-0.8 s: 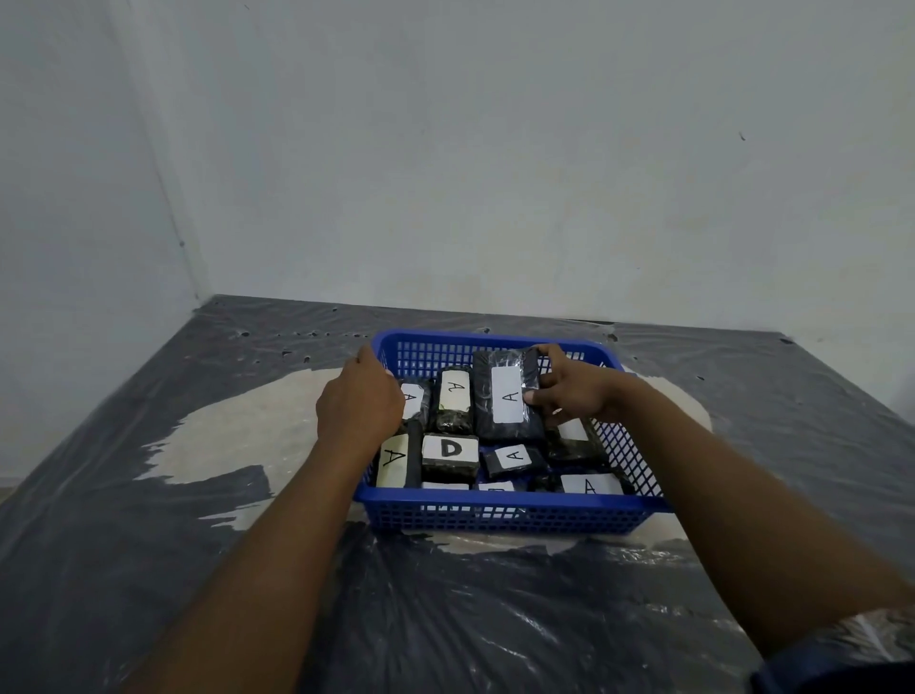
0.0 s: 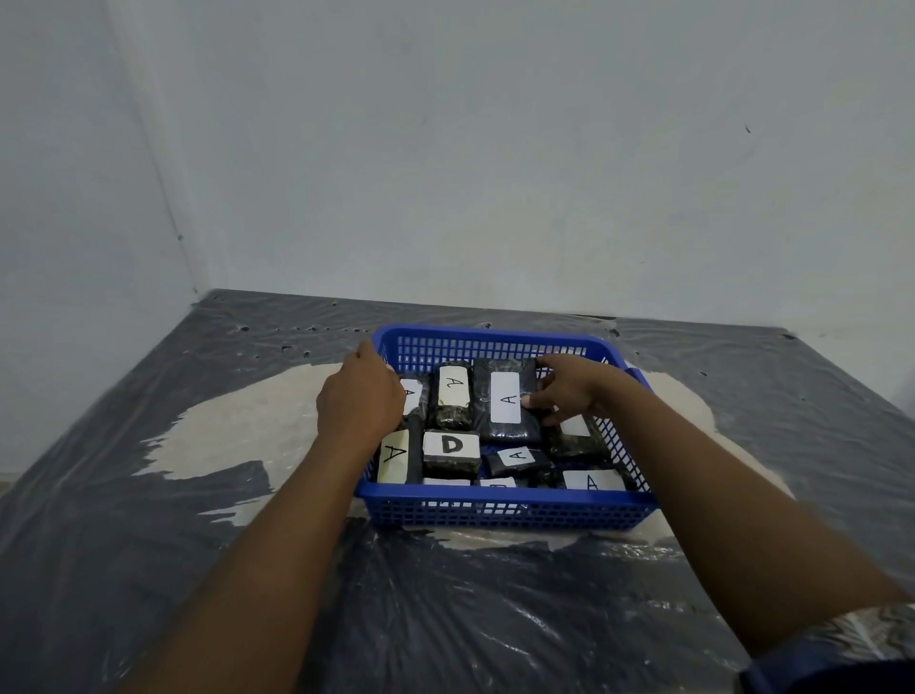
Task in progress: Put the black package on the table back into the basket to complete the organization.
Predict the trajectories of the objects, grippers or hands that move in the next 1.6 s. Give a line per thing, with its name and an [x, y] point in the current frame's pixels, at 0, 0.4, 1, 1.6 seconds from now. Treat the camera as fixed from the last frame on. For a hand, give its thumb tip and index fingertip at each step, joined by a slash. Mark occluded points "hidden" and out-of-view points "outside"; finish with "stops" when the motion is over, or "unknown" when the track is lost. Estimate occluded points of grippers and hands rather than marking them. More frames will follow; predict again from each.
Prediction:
right hand: [526, 407]/[527, 375] [522, 414]/[523, 364] [513, 431]/[513, 389] [506, 463]/[511, 449]

